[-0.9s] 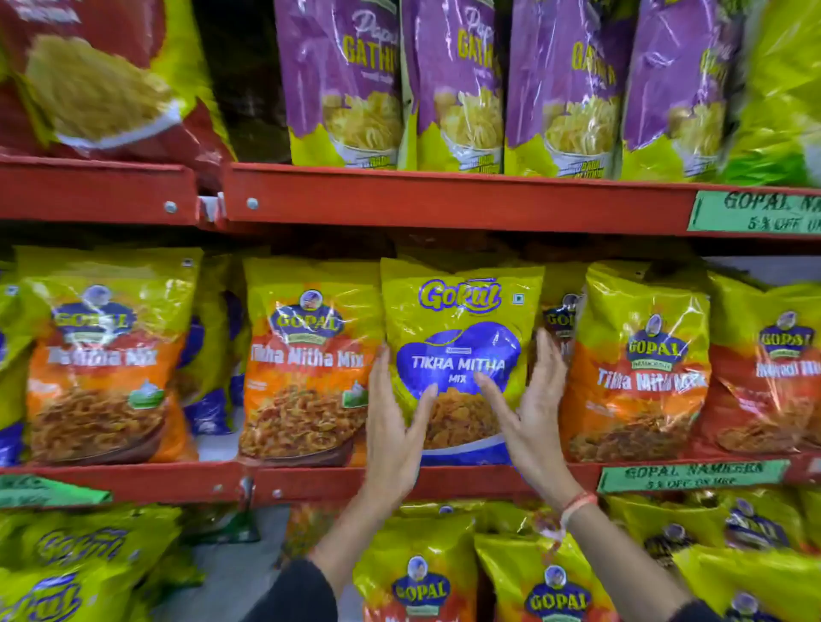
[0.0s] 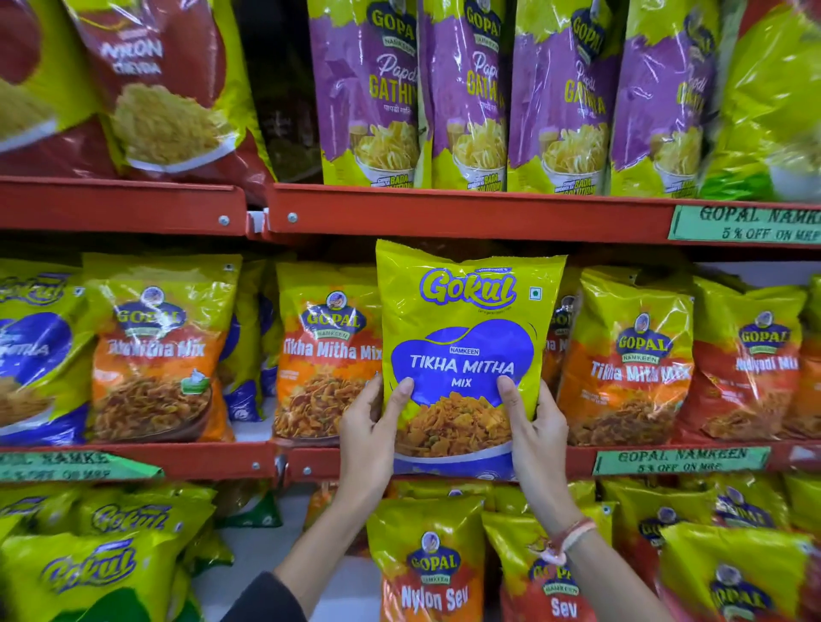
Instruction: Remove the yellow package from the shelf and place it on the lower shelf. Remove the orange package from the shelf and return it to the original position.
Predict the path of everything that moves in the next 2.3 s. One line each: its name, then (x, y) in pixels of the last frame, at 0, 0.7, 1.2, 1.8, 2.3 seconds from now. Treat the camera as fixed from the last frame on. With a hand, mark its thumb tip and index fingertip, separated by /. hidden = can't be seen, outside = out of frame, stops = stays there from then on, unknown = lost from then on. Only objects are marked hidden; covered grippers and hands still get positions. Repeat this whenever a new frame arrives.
yellow and blue Gokul Tikha Mitha Mix packet: (462, 359) outside outside outside outside
left hand: (412, 378)/(405, 366) outside outside (205, 562)/(222, 567) (104, 384)/(117, 381)
right hand: (503, 381)/(500, 362) outside (311, 602)/outside (251, 551)/(262, 540) (150, 386)/(199, 371)

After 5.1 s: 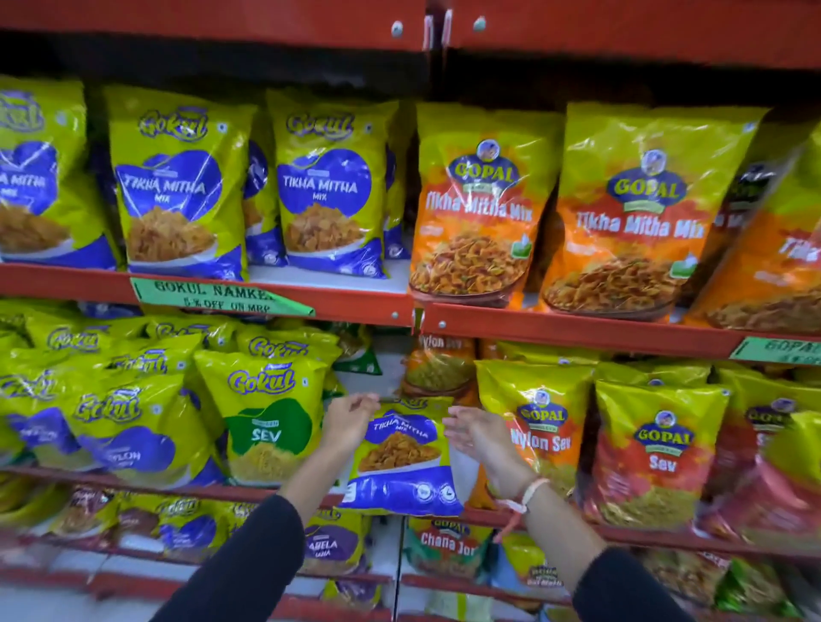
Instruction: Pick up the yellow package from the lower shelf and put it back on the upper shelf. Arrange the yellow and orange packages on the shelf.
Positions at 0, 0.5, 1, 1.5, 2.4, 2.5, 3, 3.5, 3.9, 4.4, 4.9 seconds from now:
yellow and blue Gokul Tikha Mitha Mix packet: (403, 453) (400, 455) (395, 458) (352, 376) (327, 215) (327, 215) (325, 209) (323, 209) (304, 213) stops
orange Gopal Tikha Mitha Mix packet: (639, 217) (639, 217) (639, 217) (639, 217) (639, 217) (639, 217) (639, 217) (639, 217) (601, 237) stops
left hand: (373, 399)/(383, 403) (392, 440)/(366, 466) (373, 448)/(369, 463) (302, 396)/(301, 394) (276, 194)/(273, 192) (265, 168)/(258, 165) (292, 191)/(271, 149) (300, 211)/(279, 167) (493, 186)/(488, 150) (567, 138)/(559, 142) (616, 227)/(594, 179)
right hand: (457, 415)/(445, 416) (406, 443)/(422, 464) (409, 452)/(414, 462) (359, 409)/(376, 397) (332, 191)/(347, 189) (348, 165)/(359, 166) (317, 196)/(344, 151) (336, 226)/(364, 180) (629, 193)/(669, 161) (721, 160)/(703, 190) (635, 227)/(659, 184)

